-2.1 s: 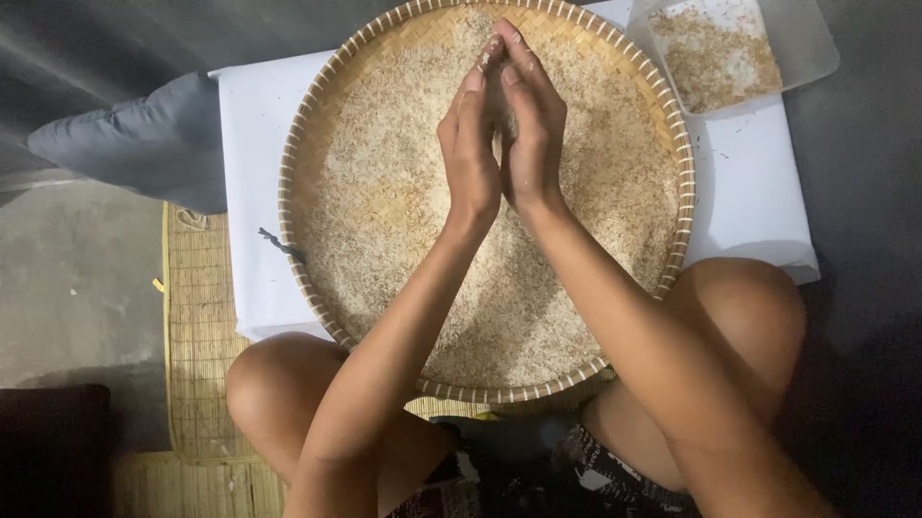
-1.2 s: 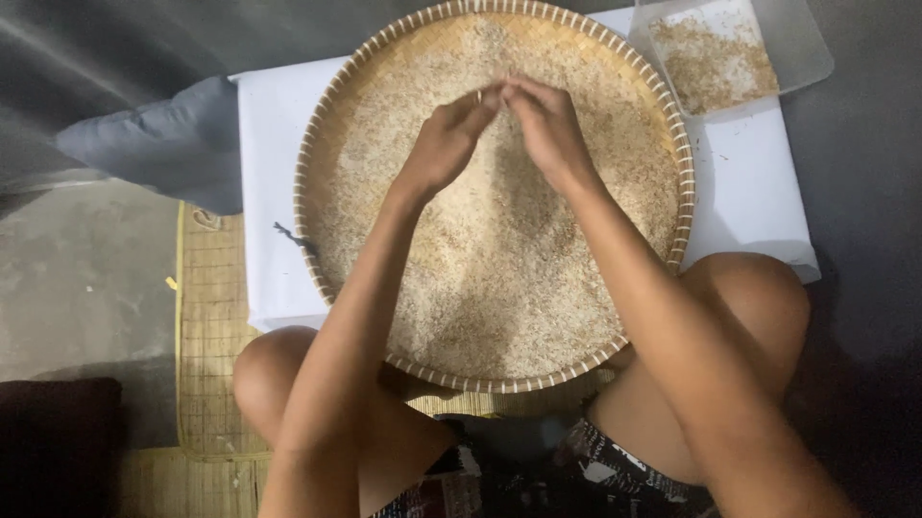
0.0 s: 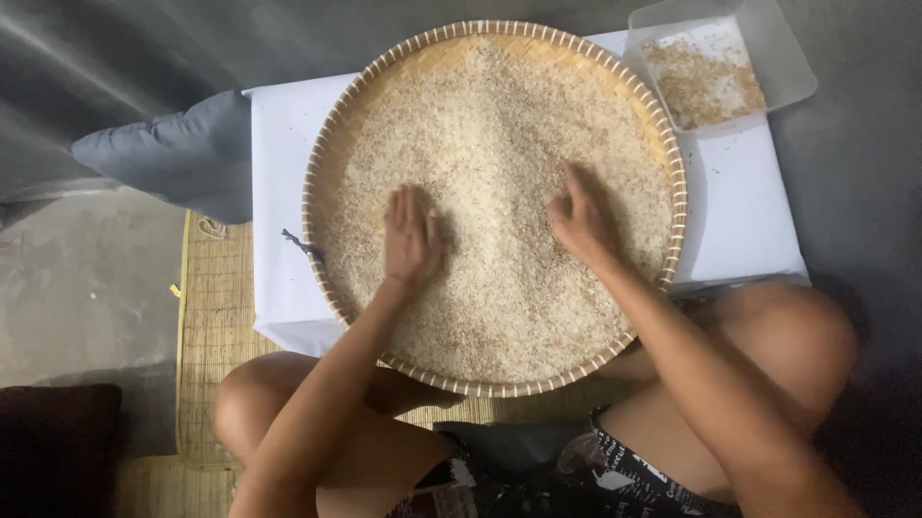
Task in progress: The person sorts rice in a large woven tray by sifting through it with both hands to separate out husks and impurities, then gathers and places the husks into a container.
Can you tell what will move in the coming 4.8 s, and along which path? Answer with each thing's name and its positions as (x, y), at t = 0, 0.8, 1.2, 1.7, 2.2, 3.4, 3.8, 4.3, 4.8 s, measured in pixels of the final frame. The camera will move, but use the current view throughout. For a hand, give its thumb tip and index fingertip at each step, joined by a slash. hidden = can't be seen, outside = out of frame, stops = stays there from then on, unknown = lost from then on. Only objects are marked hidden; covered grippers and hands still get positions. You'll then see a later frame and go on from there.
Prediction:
pile of rice grains: (497, 213) (491, 204) (480, 198) (478, 206) (491, 206) (491, 191) (489, 207) (487, 203) (478, 230)
left hand: (440, 204)/(420, 181) (435, 198)/(466, 198) (410, 149)/(455, 172) (388, 106)/(388, 115) (459, 180)/(448, 157) (431, 150)/(449, 151) (406, 135)/(369, 113) (460, 103)/(451, 82) (448, 183)/(460, 185)
right hand: (547, 191)/(561, 160) (527, 167)/(514, 170) (535, 154)/(528, 159) (517, 109)/(525, 90) (508, 175)/(519, 140) (534, 133)/(545, 128) (545, 128)/(543, 92) (485, 107)/(475, 92) (500, 193)/(498, 194)

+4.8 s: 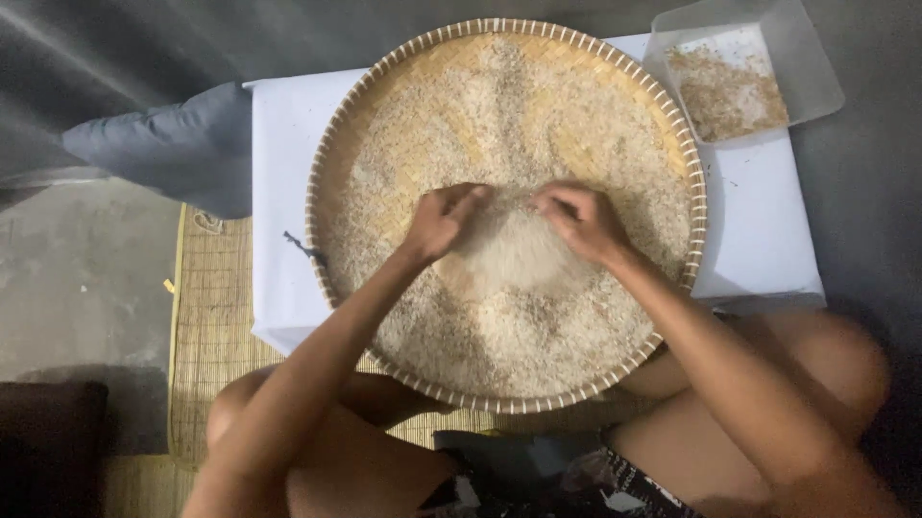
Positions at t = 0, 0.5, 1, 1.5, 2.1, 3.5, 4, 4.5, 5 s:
pile of rice grains: (511, 237) (526, 238) (531, 236) (521, 221) (520, 222) (512, 191) (528, 183) stops
left hand: (484, 188)/(492, 191) (484, 292)/(459, 259) (489, 249)/(491, 258) (466, 209)/(496, 203) (445, 190)/(439, 177) (462, 148)/(482, 143) (508, 130)/(509, 123) (511, 137)/(518, 123) (515, 140)/(532, 119)
right hand: (538, 202)/(534, 203) (562, 282)/(598, 254) (572, 247)/(566, 248) (580, 197)/(559, 203) (584, 176)/(597, 159) (533, 150)/(520, 128) (548, 133)/(549, 123) (552, 146)/(554, 130) (546, 146)/(542, 100)

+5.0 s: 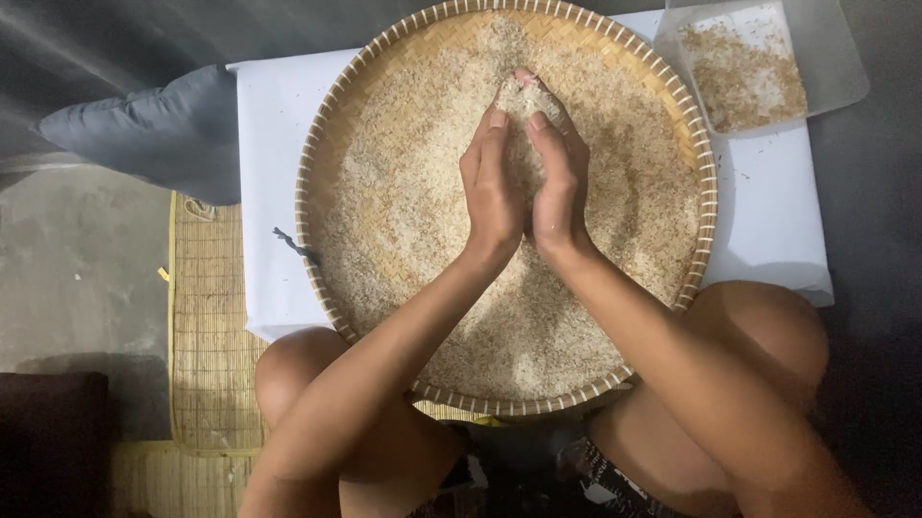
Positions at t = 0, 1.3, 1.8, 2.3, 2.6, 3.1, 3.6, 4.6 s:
pile of rice grains: (519, 173) (518, 193) (494, 223) stops
left hand: (499, 121)/(517, 96) (525, 128)/(542, 103) (508, 135)/(507, 123) (424, 203)/(429, 206) (411, 195)/(414, 187) (426, 221)/(428, 221) (446, 271)/(448, 264) (442, 266)/(445, 262)
right hand: (532, 130)/(526, 76) (529, 128)/(530, 73) (519, 129)/(503, 108) (593, 203)/(571, 186) (586, 203)/(582, 199) (581, 185)/(571, 180) (574, 230)/(565, 226) (585, 207)/(574, 212)

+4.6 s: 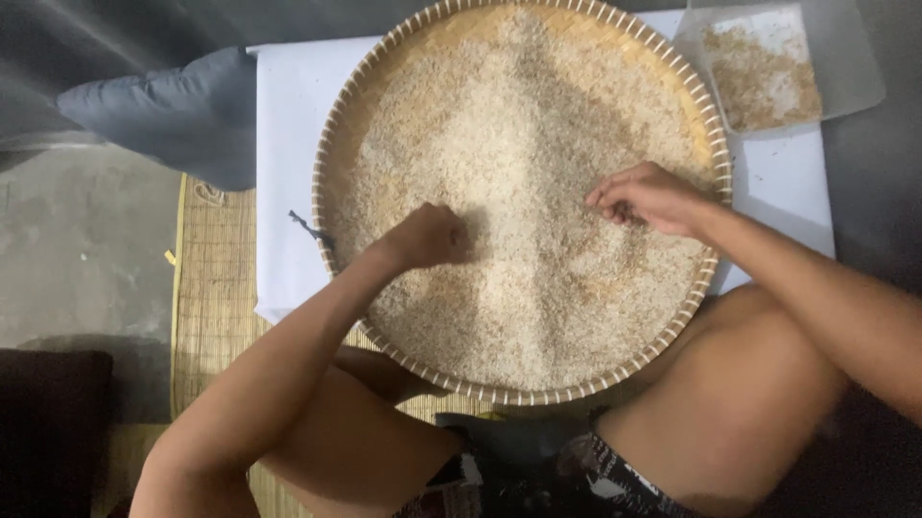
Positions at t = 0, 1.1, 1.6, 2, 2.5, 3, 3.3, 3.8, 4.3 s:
left hand: (456, 253)/(460, 250) (445, 202)/(446, 204) (425, 164)/(435, 168) (417, 158)/(428, 158) (426, 175)/(439, 162) (433, 187)/(456, 171) (427, 187)/(454, 170) (424, 183)/(448, 162) (441, 235)/(443, 231)
right hand: (602, 197)/(590, 203) (607, 180)/(599, 181) (610, 188)/(607, 187) (598, 196)/(595, 195) (607, 172)/(600, 167) (579, 204)/(577, 204) (602, 181)/(598, 183) (597, 217)/(591, 216) (611, 180)/(600, 179)

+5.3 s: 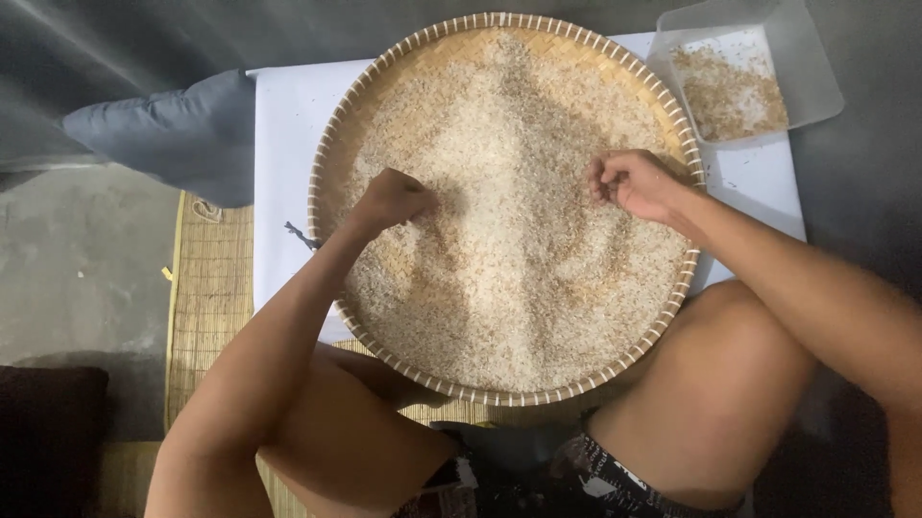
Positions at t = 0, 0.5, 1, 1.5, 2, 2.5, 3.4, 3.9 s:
left hand: (430, 203)/(430, 207) (430, 205)/(431, 212) (436, 233)/(433, 242) (431, 228)/(429, 229) (432, 222)/(433, 228) (438, 254)/(436, 252) (438, 249)/(434, 244) (442, 228)/(437, 234)
right hand: (602, 175)/(590, 169) (593, 180)/(577, 177) (601, 188)/(584, 184) (602, 191)/(584, 188) (600, 189)/(585, 188) (603, 186)/(586, 184) (553, 226)/(552, 224) (581, 190)/(571, 190)

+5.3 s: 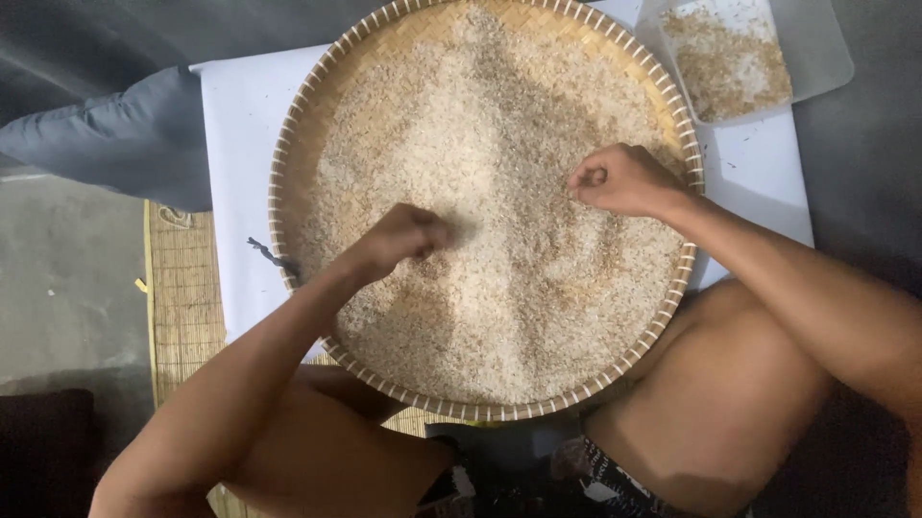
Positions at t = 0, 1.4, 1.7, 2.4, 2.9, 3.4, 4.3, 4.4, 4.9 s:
left hand: (452, 243)/(449, 248) (410, 217)/(422, 210) (429, 247)/(426, 238) (416, 257)/(418, 251) (401, 222)/(404, 220) (412, 217)/(418, 215) (411, 228)/(403, 222) (413, 235)/(409, 230) (396, 203)/(404, 198)
right hand: (583, 196)/(575, 192) (571, 169)/(563, 172) (568, 174)/(559, 174) (574, 174)/(564, 171) (578, 174)/(566, 169) (578, 180)/(565, 175) (586, 170)/(573, 161) (579, 171)/(564, 163) (578, 209)/(576, 204)

